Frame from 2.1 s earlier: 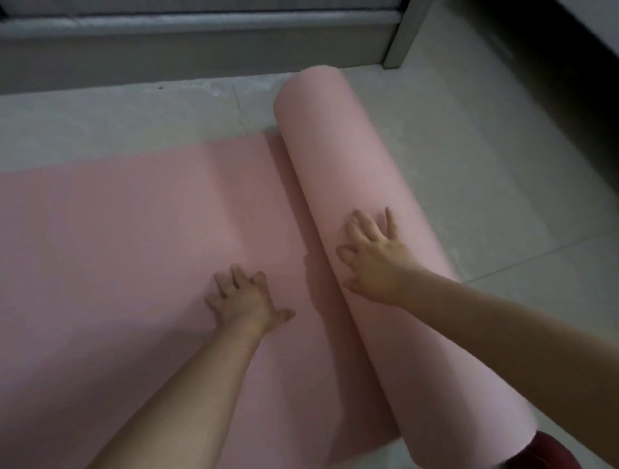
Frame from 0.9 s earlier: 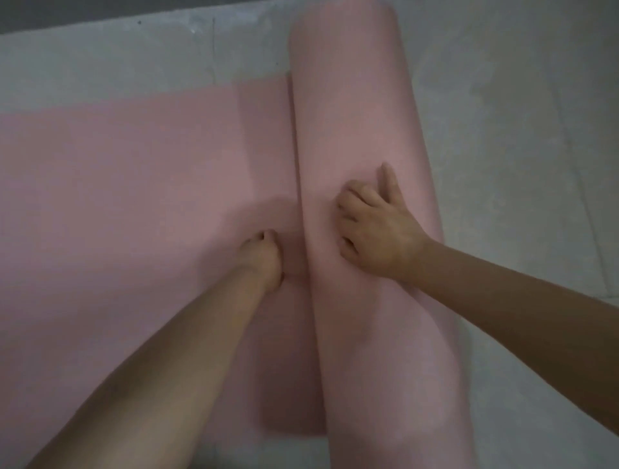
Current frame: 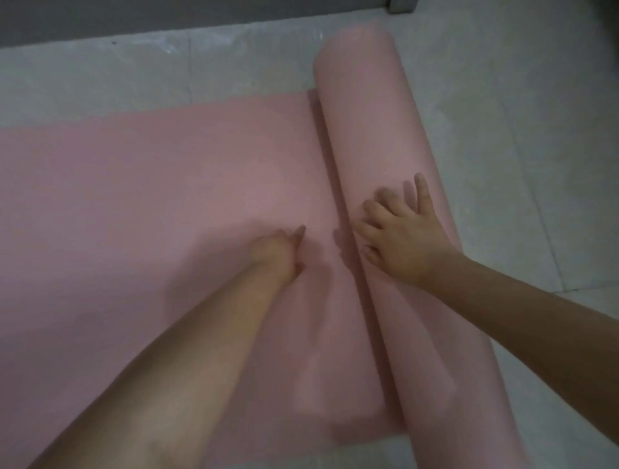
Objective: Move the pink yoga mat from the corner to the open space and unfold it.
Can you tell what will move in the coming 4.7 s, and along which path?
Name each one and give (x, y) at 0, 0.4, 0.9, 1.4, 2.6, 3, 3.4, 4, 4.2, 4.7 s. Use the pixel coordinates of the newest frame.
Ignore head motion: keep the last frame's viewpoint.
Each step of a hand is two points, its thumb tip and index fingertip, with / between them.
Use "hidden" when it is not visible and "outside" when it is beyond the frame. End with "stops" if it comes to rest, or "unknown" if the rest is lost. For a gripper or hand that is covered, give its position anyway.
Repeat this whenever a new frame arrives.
pink yoga mat: (193, 266) (218, 258) (271, 253) (376, 235) (460, 218) (464, 212) (464, 219) (450, 207) (458, 209) (421, 229)
left hand: (302, 259)/(300, 219) (300, 240)/(307, 226) (312, 246)/(313, 224) (417, 234)/(407, 205) (528, 151)/(526, 126) (537, 125)/(531, 103) (538, 121)/(533, 99) (526, 203)/(518, 174) (522, 220)/(517, 191) (486, 268)/(483, 244)
right hand: (370, 259)/(377, 240) (428, 239)/(414, 199) (514, 260)/(515, 218) outside (569, 197)/(564, 205) (564, 201)/(571, 198) (554, 211)/(572, 195) (579, 262)/(571, 250) (609, 314)/(596, 297) (614, 328)/(607, 318)

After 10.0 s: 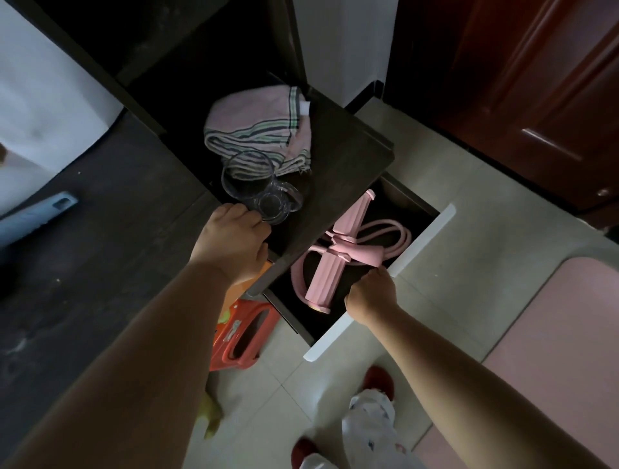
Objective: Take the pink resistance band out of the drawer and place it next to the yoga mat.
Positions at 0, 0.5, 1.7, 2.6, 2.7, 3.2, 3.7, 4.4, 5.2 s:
dark drawer with white front: (358, 266) (397, 298) (386, 299) (386, 299) (386, 299) (386, 299) (386, 299) (386, 299) (371, 288)
pink pedal resistance band: (346, 251) (346, 251) (388, 286) (201, 175) (146, 189) (53, 252) (35, 264) (65, 252) (65, 252)
left hand: (267, 254)/(251, 263) (273, 252)/(251, 247) (325, 290)/(313, 278) (68, 257)/(47, 234) (13, 286)/outside outside outside (274, 214)/(247, 197) (265, 218)/(254, 183)
right hand: (355, 289)/(368, 301) (414, 358)/(423, 352) (382, 314)/(412, 306) (191, 254)/(221, 189) (126, 263)/(148, 194) (20, 299)/(53, 239) (19, 264)/(64, 243) (443, 265)/(443, 268) (430, 323)/(440, 307)

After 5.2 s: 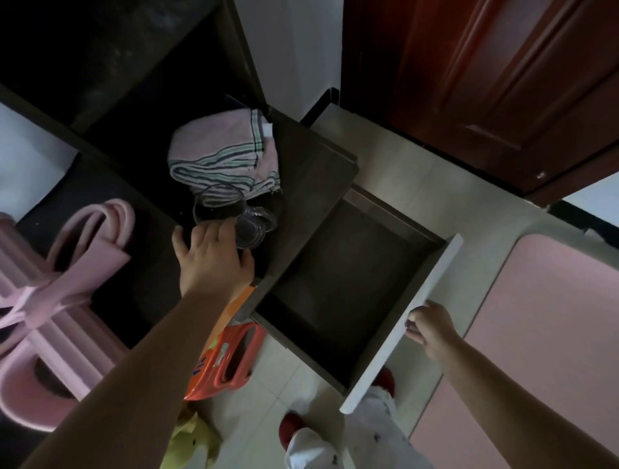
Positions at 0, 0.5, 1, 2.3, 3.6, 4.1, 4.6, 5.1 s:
dark drawer with white front: (353, 295) (323, 267) (314, 256) hidden (288, 286) stops
pink pedal resistance band: (48, 305) (48, 305) (48, 305) (48, 305) (20, 317) (222, 200) outside (528, 319)
left hand: (243, 246)/(227, 213) (201, 229)/(163, 217) (188, 232)/(159, 211) (188, 229)/(157, 205) outside outside (535, 188)/(566, 128) (502, 245)/(519, 218)
right hand: (410, 321)/(417, 304) (339, 275)/(336, 267) (296, 251)/(318, 238) (288, 238)/(299, 246) (39, 353)/(36, 284) (292, 310)/(319, 211) outside (564, 388)/(573, 343)

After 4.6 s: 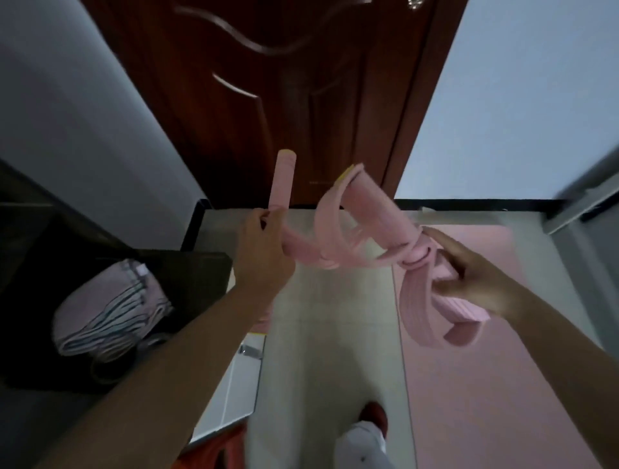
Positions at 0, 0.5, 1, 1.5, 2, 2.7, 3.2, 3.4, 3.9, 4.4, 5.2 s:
pink pedal resistance band: (372, 247) (387, 296) (370, 315) (373, 311) (372, 318) (356, 320) (360, 323) (360, 325) (359, 324) (364, 321) (365, 325)
left hand: (284, 242)/(279, 209) (341, 260)/(342, 238) (342, 275)/(347, 262) (356, 267)/(360, 258) (363, 276)/(364, 276) (356, 264)/(359, 257) (362, 266)/(365, 256) (360, 286)/(367, 282) (364, 277)/(366, 275) (358, 272)/(362, 269) (348, 283)/(350, 279)
right hand: (427, 291)/(412, 230) (423, 328)/(414, 296) (384, 337)/(382, 330) (384, 341)/(385, 327) (401, 324)/(415, 319) (382, 339)/(375, 335) (384, 346)/(382, 345) (384, 346)/(381, 346) (383, 344)/(382, 345) (387, 346)/(385, 348) (373, 310)/(371, 306)

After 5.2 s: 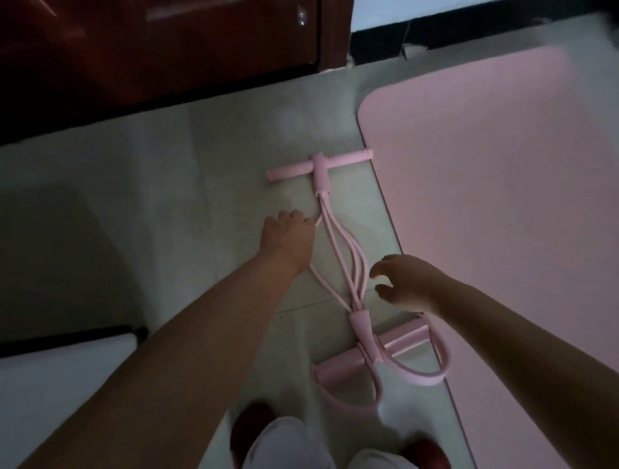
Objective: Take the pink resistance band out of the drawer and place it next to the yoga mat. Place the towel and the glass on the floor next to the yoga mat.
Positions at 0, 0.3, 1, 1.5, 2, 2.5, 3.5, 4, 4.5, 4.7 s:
left hand: (298, 230)/(301, 220) (175, 150)/(179, 135) unknown
right hand: (374, 283)/(363, 271) (337, 212)/(334, 186) unknown

